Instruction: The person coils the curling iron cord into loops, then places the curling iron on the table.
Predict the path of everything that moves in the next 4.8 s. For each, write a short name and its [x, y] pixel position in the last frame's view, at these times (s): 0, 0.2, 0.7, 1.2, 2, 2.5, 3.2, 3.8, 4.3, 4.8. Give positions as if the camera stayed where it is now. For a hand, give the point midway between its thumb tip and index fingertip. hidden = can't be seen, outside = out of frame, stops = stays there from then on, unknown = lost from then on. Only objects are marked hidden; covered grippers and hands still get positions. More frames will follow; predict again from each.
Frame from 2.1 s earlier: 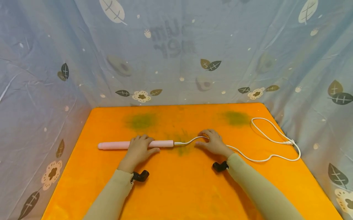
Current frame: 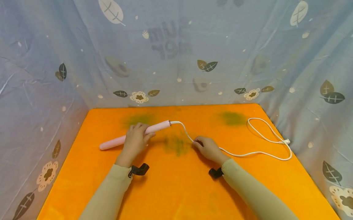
pink curling iron with white cord: [139, 134] [140, 134] [147, 139] [149, 145] [147, 139] [146, 137] [149, 144] [150, 146] [150, 147] [148, 142]
left hand: [153, 132] [155, 131] [162, 136] [166, 146] [161, 139] [161, 134] [168, 142] [168, 147] [167, 149] [165, 142]
right hand: [193, 145] [188, 150] [177, 149] [177, 140] [184, 140] [182, 149] [179, 144] [183, 129] [180, 131] [184, 140]

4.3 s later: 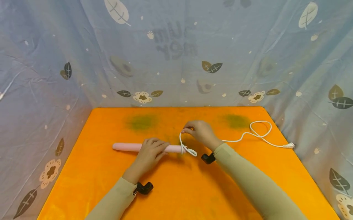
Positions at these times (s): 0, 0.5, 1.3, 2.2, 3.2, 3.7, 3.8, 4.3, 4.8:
pink curling iron with white cord: [152, 148] [150, 143] [147, 138] [149, 143] [152, 148] [150, 143] [148, 141] [143, 136] [144, 137]
left hand: [169, 150] [167, 143] [162, 135] [166, 142] [168, 150] [165, 142] [163, 139] [158, 131] [161, 133]
right hand: [183, 133] [187, 141] [184, 154] [179, 141] [188, 134] [185, 142] [185, 144] [180, 154] [179, 157]

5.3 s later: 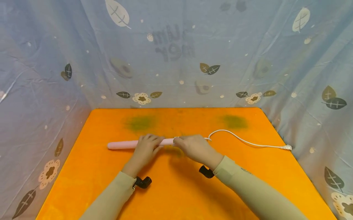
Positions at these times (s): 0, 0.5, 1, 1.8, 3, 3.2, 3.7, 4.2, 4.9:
pink curling iron with white cord: [148, 144] [150, 148] [150, 149] [148, 143] [145, 138] [145, 138] [146, 139] [147, 143] [153, 150]
left hand: [165, 143] [168, 150] [167, 151] [162, 142] [158, 136] [159, 135] [161, 137] [164, 143] [169, 151]
right hand: [178, 148] [182, 133] [187, 128] [182, 144] [176, 156] [176, 156] [172, 156] [176, 144] [180, 139]

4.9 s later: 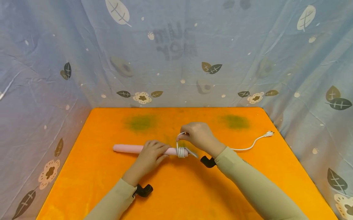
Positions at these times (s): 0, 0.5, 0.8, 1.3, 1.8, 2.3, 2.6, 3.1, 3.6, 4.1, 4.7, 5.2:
pink curling iron with white cord: [153, 150] [153, 150] [152, 147] [149, 142] [148, 141] [146, 141] [147, 142] [149, 145] [152, 150] [153, 152] [150, 144] [149, 140]
left hand: [170, 152] [169, 152] [167, 148] [164, 141] [163, 139] [162, 140] [163, 141] [166, 145] [169, 151] [169, 155] [165, 144] [163, 138]
right hand: [181, 139] [183, 136] [181, 141] [180, 146] [178, 149] [177, 154] [176, 155] [177, 152] [182, 144] [183, 139] [183, 144] [179, 153]

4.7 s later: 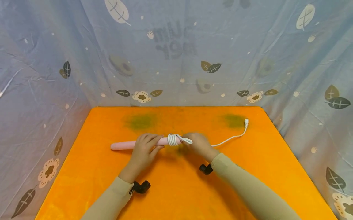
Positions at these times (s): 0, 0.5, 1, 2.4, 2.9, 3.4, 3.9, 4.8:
pink curling iron with white cord: [149, 143] [148, 139] [148, 137] [153, 151] [154, 151] [152, 146] [149, 138] [150, 140]
left hand: [164, 143] [162, 137] [164, 134] [170, 153] [170, 154] [167, 147] [162, 137] [166, 138]
right hand: [183, 144] [179, 152] [180, 153] [182, 137] [182, 135] [183, 141] [178, 151] [175, 152]

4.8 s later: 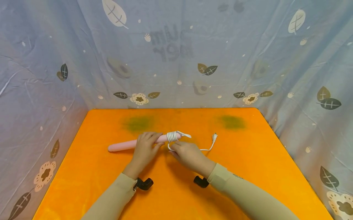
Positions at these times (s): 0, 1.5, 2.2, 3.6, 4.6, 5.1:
pink curling iron with white cord: [148, 141] [153, 160] [148, 144] [144, 140] [147, 149] [148, 149]
left hand: [164, 139] [170, 163] [161, 144] [159, 138] [164, 149] [165, 149]
right hand: [173, 153] [182, 137] [180, 140] [169, 157] [174, 147] [175, 140]

